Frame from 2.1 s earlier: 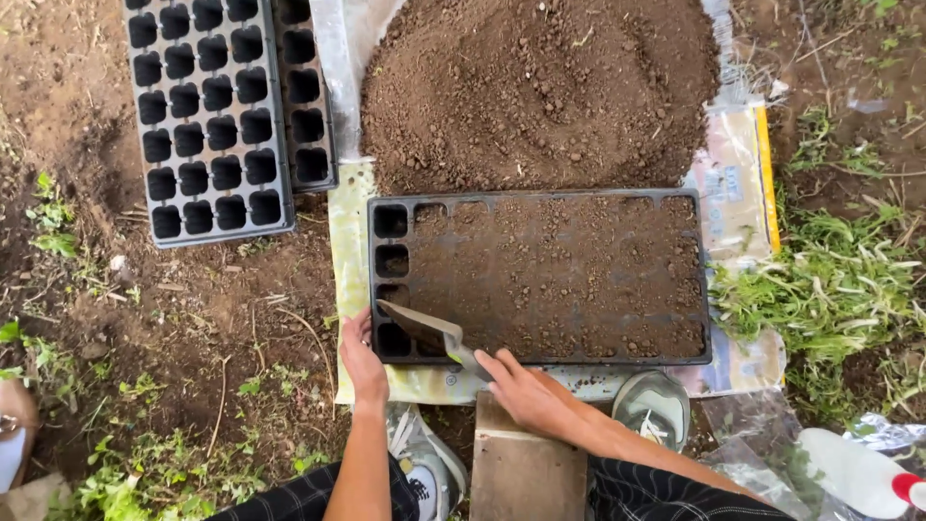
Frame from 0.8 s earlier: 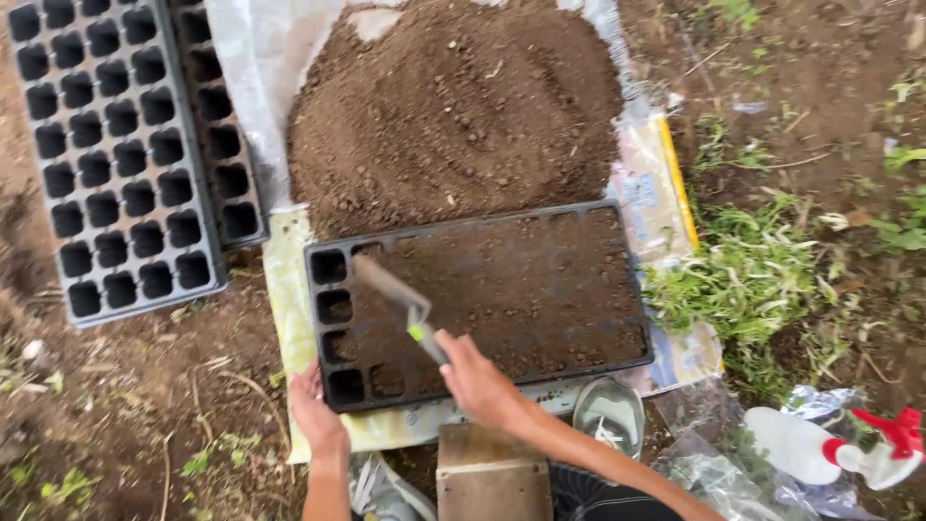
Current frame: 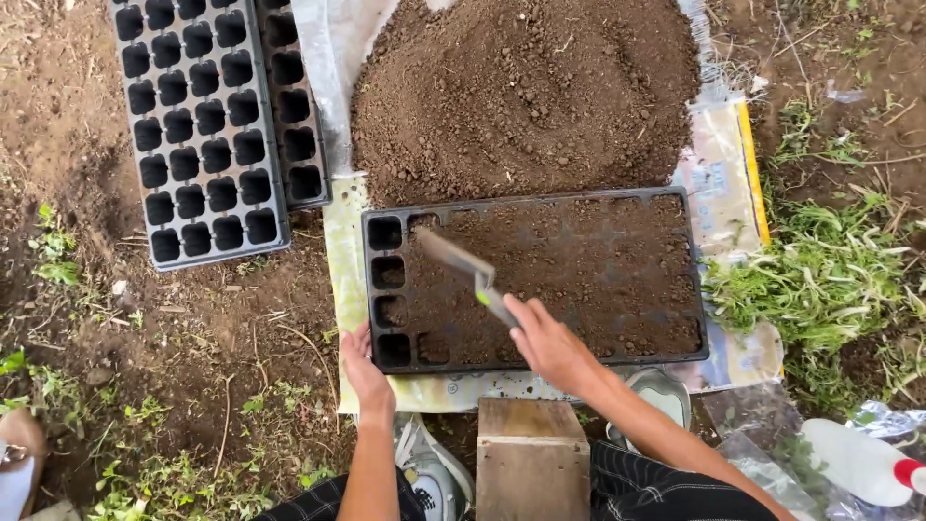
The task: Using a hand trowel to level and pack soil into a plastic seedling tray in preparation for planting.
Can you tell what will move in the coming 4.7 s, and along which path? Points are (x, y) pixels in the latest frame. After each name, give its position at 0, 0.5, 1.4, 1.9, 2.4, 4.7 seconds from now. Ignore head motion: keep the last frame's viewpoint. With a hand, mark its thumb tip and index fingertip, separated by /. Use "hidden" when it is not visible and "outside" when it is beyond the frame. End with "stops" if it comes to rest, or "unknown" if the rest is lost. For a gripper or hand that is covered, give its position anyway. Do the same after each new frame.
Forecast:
hand trowel with gray and green handle: (479, 282) (448, 343) (535, 302) (739, 295) (744, 291) (617, 135)
right hand: (516, 327)/(503, 296) (498, 387)/(482, 353) (570, 366)/(564, 325) (716, 359)/(743, 342) (718, 351)/(742, 339) (656, 175)/(660, 160)

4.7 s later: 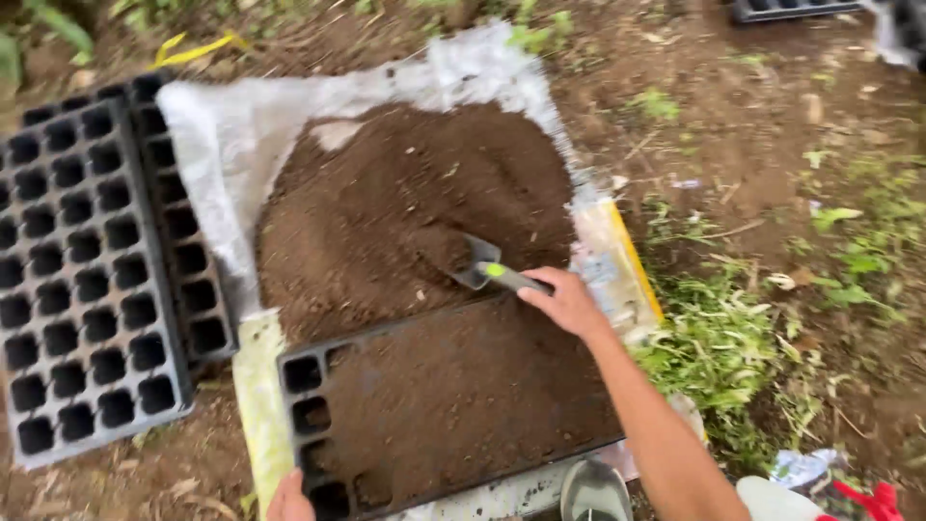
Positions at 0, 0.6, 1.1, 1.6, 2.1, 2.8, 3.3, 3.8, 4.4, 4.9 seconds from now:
hand trowel with gray and green handle: (482, 266) (469, 330) (364, 391) (329, 393) (311, 393) (346, 358) (410, 286) (393, 254) (394, 377) (342, 453)
left hand: (294, 487)/(293, 484) (282, 496)/(281, 481) (279, 500)/(270, 489) (261, 509)/(260, 495) (236, 515)/(253, 493) (236, 509)/(256, 490) (252, 505)/(266, 488) (253, 502)/(266, 484) (241, 510)/(259, 491) outside/(261, 497)
right hand: (522, 296)/(522, 280) (525, 358)/(516, 336) (426, 400)/(413, 375) (380, 395)/(374, 374) (362, 390)/(359, 372) (409, 369)/(393, 348) (440, 307)/(442, 295) (424, 281)/(426, 262) (444, 390)/(435, 367) (396, 451)/(387, 430)

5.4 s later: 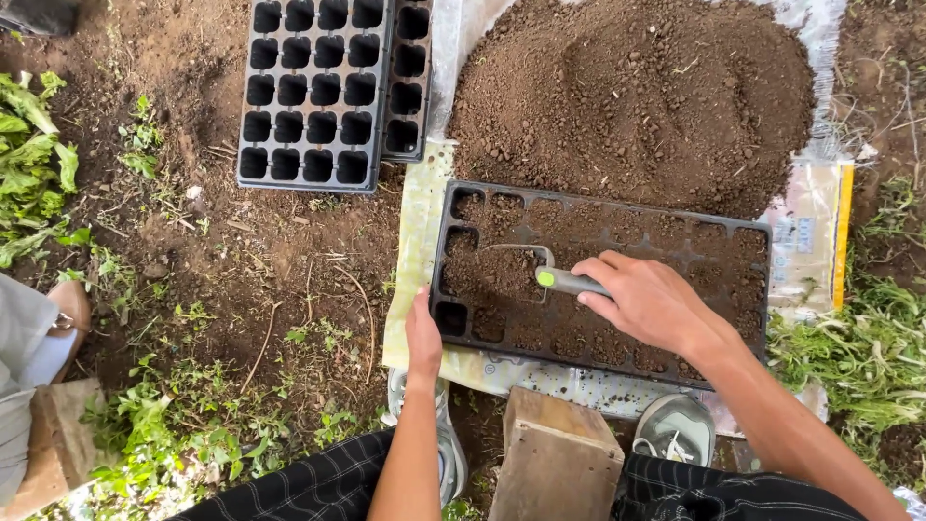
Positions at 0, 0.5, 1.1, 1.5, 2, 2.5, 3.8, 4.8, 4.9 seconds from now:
hand trowel with gray and green handle: (537, 275) (544, 254) (549, 242) (518, 300) (495, 308) (533, 285) (566, 276) (509, 232) (500, 226)
right hand: (586, 294)/(583, 279) (596, 270)/(592, 258) (605, 259)/(595, 243) (569, 309)/(562, 297) (542, 310)/(543, 302) (589, 313)/(574, 293) (608, 319)/(602, 296) (532, 287)/(530, 259) (525, 279)/(522, 253)

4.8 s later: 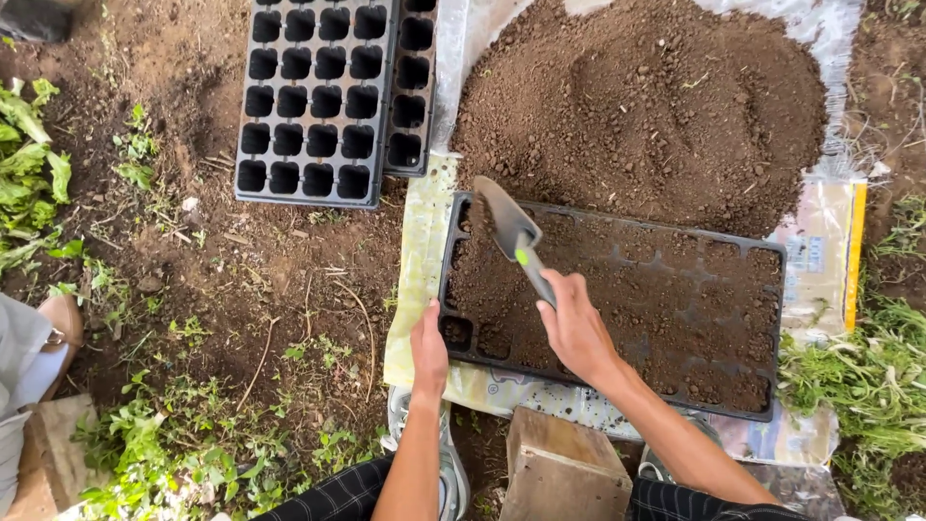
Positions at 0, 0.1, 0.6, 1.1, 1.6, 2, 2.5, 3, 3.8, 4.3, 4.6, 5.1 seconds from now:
hand trowel with gray and green handle: (519, 245) (510, 239) (516, 233) (540, 228) (706, 184) (677, 141) (652, 209) (540, 268) (542, 258) (520, 276) (521, 269) (521, 315)
left hand: (434, 296)/(442, 298) (432, 295)/(442, 297) (429, 297)/(440, 294) (432, 296)/(444, 293) (440, 304)/(446, 297) (435, 308)/(442, 299) (430, 309)/(424, 295) (421, 311)/(421, 300) stops
right hand: (543, 303)/(541, 273) (536, 295)/(533, 267) (547, 291)/(539, 266) (578, 277)/(569, 249) (734, 231)/(737, 206) (691, 196)/(696, 173) (695, 276)/(695, 243) (600, 306)/(591, 272) (595, 295)/(585, 262) (579, 300)/(565, 271) (578, 289)/(564, 264) (580, 335)/(560, 312)

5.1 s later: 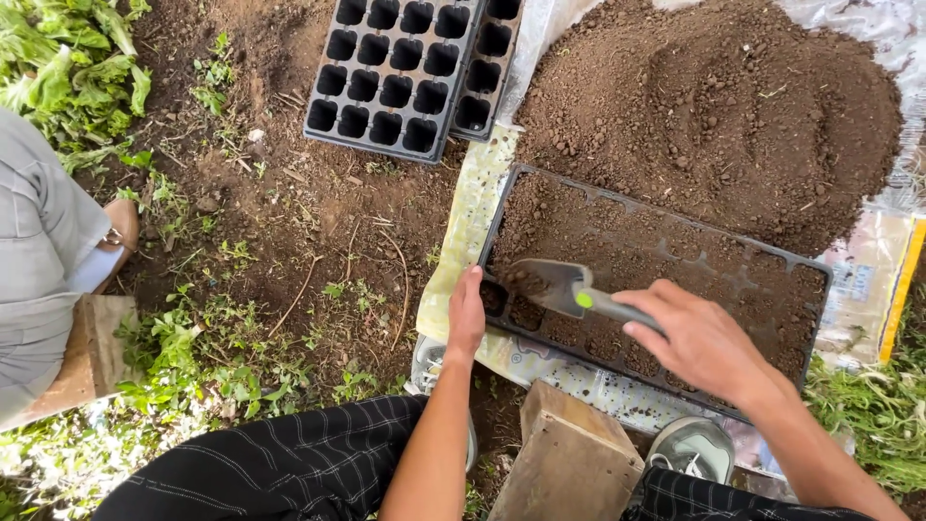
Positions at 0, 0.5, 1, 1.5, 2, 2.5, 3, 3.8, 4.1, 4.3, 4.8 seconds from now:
hand trowel with gray and green handle: (574, 294) (615, 211) (580, 200) (570, 225) (567, 219) (583, 205) (578, 213) (563, 237) (559, 234) (578, 208) (556, 290)
right hand: (632, 321)/(614, 297) (655, 263)/(653, 233) (610, 254)/(609, 228) (608, 272)/(603, 244) (610, 261)/(601, 237) (622, 251)/(615, 227) (609, 259)/(606, 231) (598, 286)/(594, 257) (598, 279)/(594, 253) (607, 262)/(606, 231) (602, 329)/(593, 297)

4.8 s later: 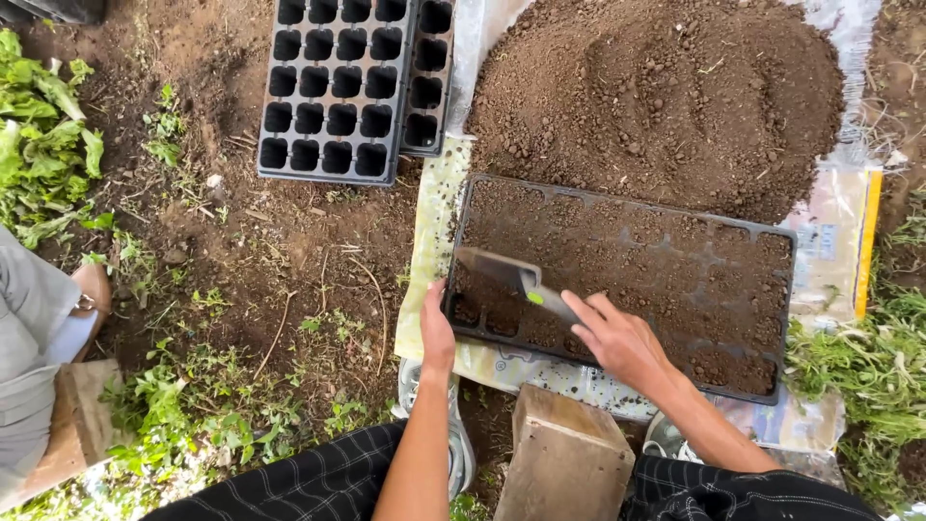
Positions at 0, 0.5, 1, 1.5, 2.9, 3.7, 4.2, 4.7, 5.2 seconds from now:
hand trowel with gray and green handle: (528, 287) (527, 323) (540, 307) (535, 240) (525, 277) (571, 313) (738, 175) (722, 140) (674, 232)
left hand: (431, 281)/(446, 275) (428, 280)/(445, 274) (429, 280)/(439, 273) (431, 282)/(448, 275) (422, 282)/(445, 276) (442, 278)/(455, 268) (452, 277)/(463, 263) (449, 281)/(460, 267) (441, 286)/(453, 272)
right hand: (579, 319)/(565, 288) (577, 358)/(564, 326) (589, 343)/(576, 313) (576, 286)/(567, 252) (581, 308)/(566, 279) (630, 343)/(614, 314) (769, 222)/(776, 202) (755, 187)/(750, 170) (737, 288)/(723, 257)

